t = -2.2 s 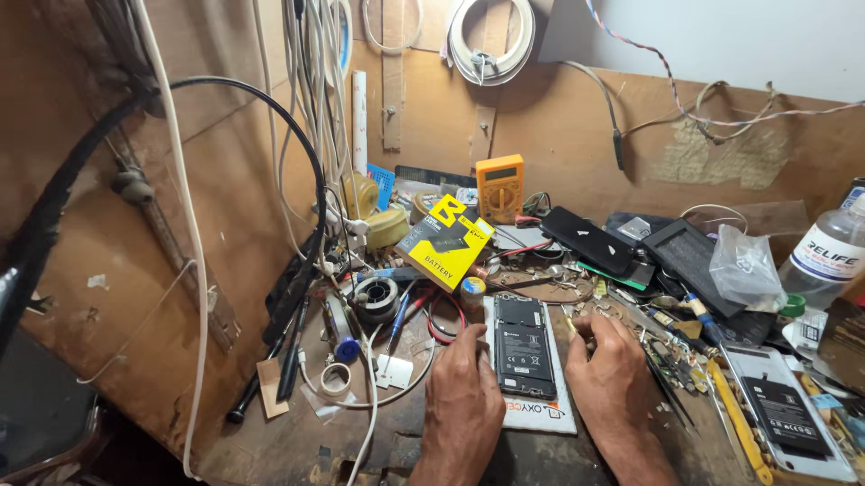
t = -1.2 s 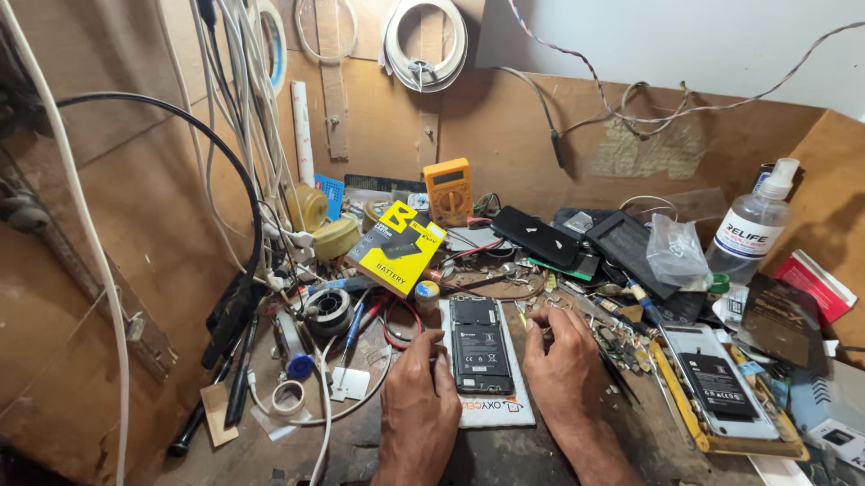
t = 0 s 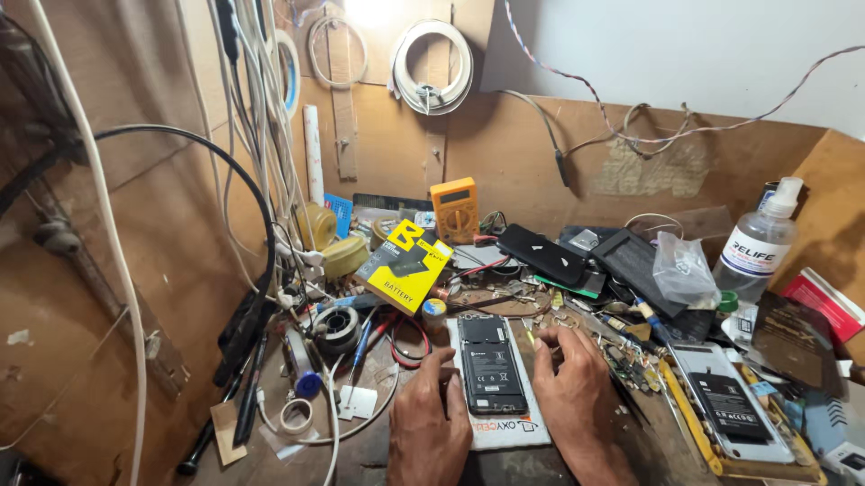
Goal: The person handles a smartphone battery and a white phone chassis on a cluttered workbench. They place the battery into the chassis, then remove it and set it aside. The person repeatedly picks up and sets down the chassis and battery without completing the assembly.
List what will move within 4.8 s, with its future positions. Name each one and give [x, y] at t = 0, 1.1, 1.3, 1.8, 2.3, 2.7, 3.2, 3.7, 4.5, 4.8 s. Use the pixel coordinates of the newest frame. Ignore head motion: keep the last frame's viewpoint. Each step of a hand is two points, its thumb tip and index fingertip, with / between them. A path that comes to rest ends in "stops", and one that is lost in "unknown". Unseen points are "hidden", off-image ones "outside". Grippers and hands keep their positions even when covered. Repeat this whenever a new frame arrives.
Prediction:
right hand: [539, 342]/[545, 336] [542, 344]/[547, 339] [542, 343]/[549, 340] [540, 346]/[546, 345] [539, 342]/[545, 341] [541, 342]/[547, 339] [539, 345]/[544, 342] [562, 339]/[569, 336] [698, 403]/[759, 413] [701, 402]/[760, 402]

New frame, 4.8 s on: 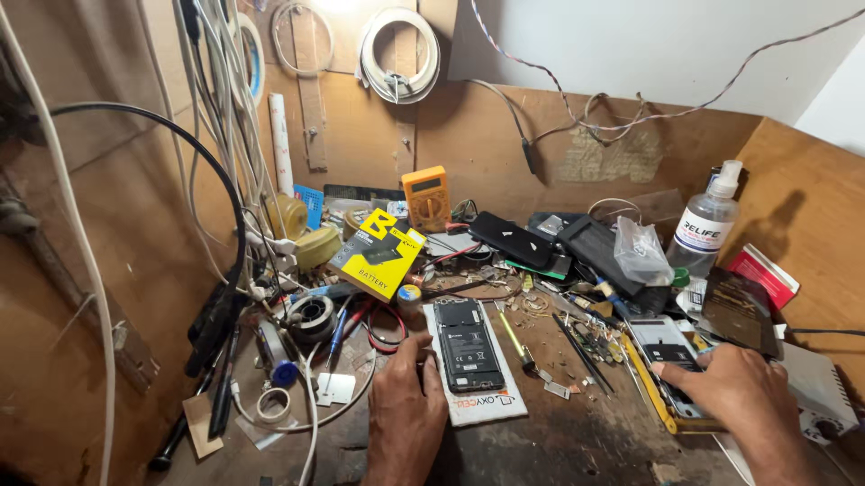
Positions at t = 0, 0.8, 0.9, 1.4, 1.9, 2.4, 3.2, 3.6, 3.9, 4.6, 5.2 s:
loose black phone battery: [673, 364] [706, 341] [706, 333] [570, 326] [573, 326] [570, 327] [580, 360] stops
right hand: [657, 372]/[708, 369] [707, 340]/[733, 337] [706, 328]/[722, 324] [583, 326]/[588, 320] [585, 325]/[592, 320] [586, 325]/[592, 318] [592, 360]/[604, 358] [693, 355]/[705, 356] [675, 357]/[693, 365] [538, 294]/[547, 272] [454, 293]/[452, 256]

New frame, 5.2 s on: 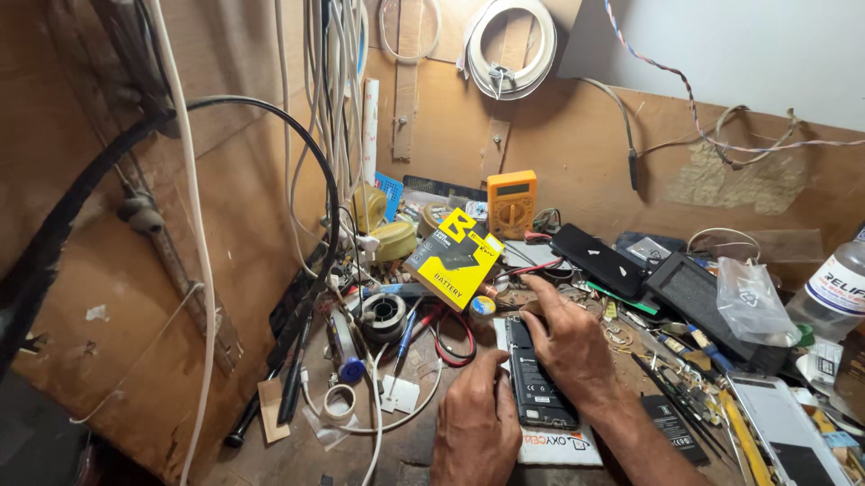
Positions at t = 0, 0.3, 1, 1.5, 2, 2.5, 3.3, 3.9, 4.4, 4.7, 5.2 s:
white Oxycell pad: [556, 437] [556, 437] [556, 437] [556, 437] [556, 437] [556, 437] [556, 437] [556, 437] [534, 400] [534, 403] [541, 402]
left hand: [503, 377]/[503, 354] [501, 379]/[503, 357] [502, 379]/[503, 356] [499, 381]/[502, 356] [500, 380]/[501, 355] [500, 379]/[501, 355] [498, 379]/[499, 355] [498, 377]/[497, 357] [485, 369]/[486, 346] [481, 368]/[484, 347] [503, 375]/[504, 352]
right hand: [524, 316]/[527, 277] [522, 320]/[521, 287] [536, 334]/[531, 304] [531, 331]/[528, 309] [530, 335]/[528, 317] [534, 333]/[530, 312] [530, 334]/[521, 313] [570, 327]/[574, 308] [514, 403]/[571, 353] [516, 411]/[574, 363] [523, 418]/[579, 362]

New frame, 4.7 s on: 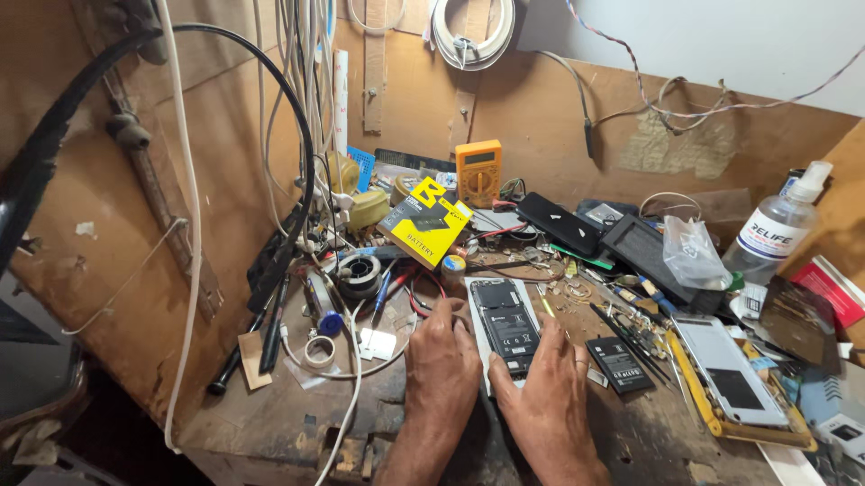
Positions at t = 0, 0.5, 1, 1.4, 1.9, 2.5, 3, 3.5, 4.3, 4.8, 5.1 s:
black smartphone body: [507, 328] [517, 328] [492, 317] stops
silver phone back cover with white inside: [724, 369] [724, 369] [724, 369] [724, 365] [726, 366] [734, 354] [682, 350] [635, 351] [596, 300] [559, 299] [547, 304]
white Oxycell pad: [506, 347] [516, 349] [528, 379] stops
left hand: [458, 324]/[460, 305] [478, 328]/[478, 307] [480, 331]/[479, 312] [480, 332]/[481, 315] [479, 332]/[480, 313] [479, 330]/[480, 311] [491, 327]/[495, 300] [589, 360]/[591, 334] [571, 321]/[564, 317] [551, 311]/[543, 319] [543, 312]/[538, 323]
right hand: [492, 362]/[544, 315] [498, 367]/[548, 314] [700, 362]/[746, 352] [713, 385]/[769, 379] [721, 388]/[783, 369] [763, 360]/[758, 363] [714, 356]/[696, 352] [643, 336]/[619, 333] [633, 316]/[602, 332] [559, 359]/[558, 324] [548, 350]/[553, 318]

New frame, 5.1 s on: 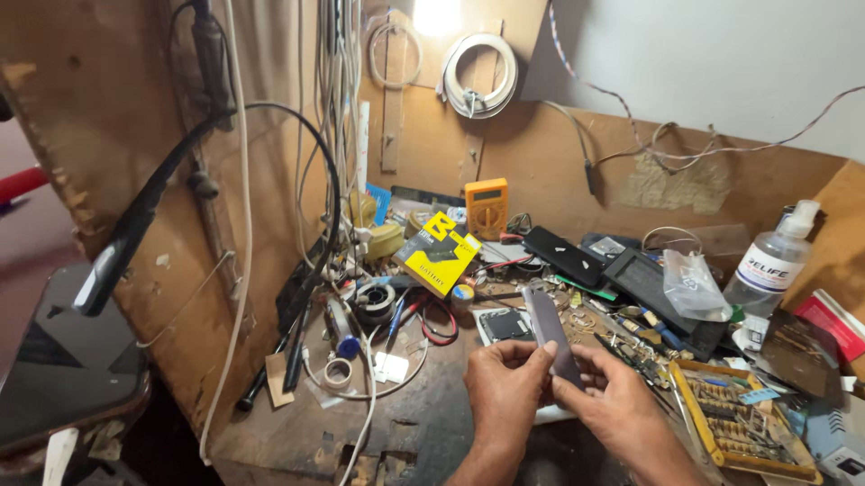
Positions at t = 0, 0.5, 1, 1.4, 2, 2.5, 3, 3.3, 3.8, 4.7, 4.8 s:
black smartphone body: [507, 328] [507, 328] [507, 328] [507, 328] [507, 328] [507, 328] [507, 328] [507, 328] [507, 328] [516, 362] [518, 362]
silver phone back cover with white inside: [551, 337] [530, 342] [523, 346] [524, 347] [522, 347] [523, 348] stops
left hand: [549, 345]/[544, 356] [457, 341]/[468, 345] [468, 347]/[472, 346] [468, 348]/[472, 345] [470, 347]/[473, 344] [470, 348]/[474, 342] [472, 348]/[474, 344] [471, 351]/[475, 347] [471, 349]/[475, 344] [497, 360]/[492, 357] [514, 367]/[496, 364]
right hand: [554, 383]/[560, 352] [522, 376]/[553, 340] [520, 381]/[545, 343] [520, 384]/[542, 343] [517, 381]/[535, 339] [517, 381]/[537, 340] [516, 385]/[536, 343] [518, 386]/[535, 344] [514, 389]/[532, 344] [573, 416]/[541, 367] [577, 421]/[540, 369]

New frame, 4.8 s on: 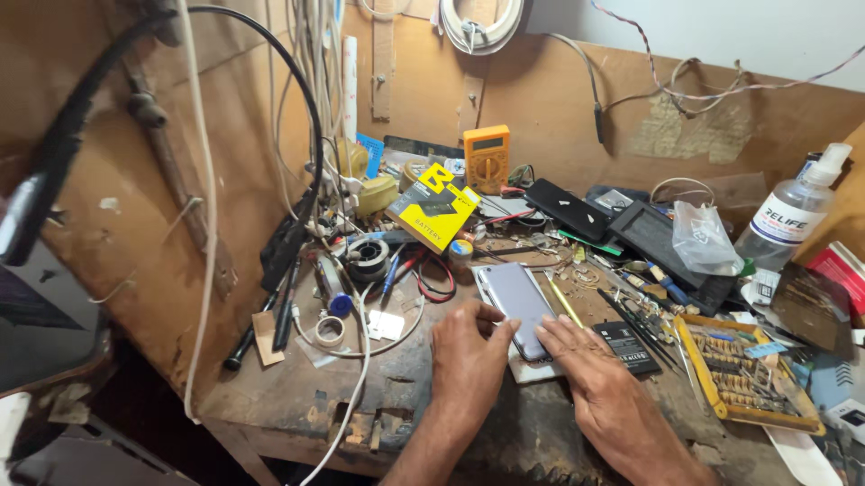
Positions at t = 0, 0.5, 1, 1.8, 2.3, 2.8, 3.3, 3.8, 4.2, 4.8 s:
black smartphone body: [522, 315] [525, 316] [521, 315] [542, 296] [537, 313] [534, 325] [534, 324] [537, 312] [537, 313] [499, 311]
silver phone back cover with white inside: [522, 309] [524, 311] [520, 310] [538, 292] [539, 304] [535, 316] [534, 321] [537, 311] [538, 311] [501, 310]
left hand: [514, 322]/[496, 319] [506, 325]/[493, 324] [499, 330]/[503, 333] [516, 318]/[528, 312] [507, 292]/[508, 262] [497, 315]/[497, 294] [499, 323]/[500, 298] [494, 311]/[468, 293] [548, 309]/[537, 307] [509, 312]/[501, 294]
right hand: [578, 374]/[541, 324] [572, 355]/[565, 323] [517, 360]/[541, 319] [549, 326]/[556, 301] [564, 334]/[563, 316] [563, 344]/[561, 323] [563, 347]/[563, 321] [563, 341]/[568, 316] [553, 344]/[563, 313] [605, 357]/[588, 347]

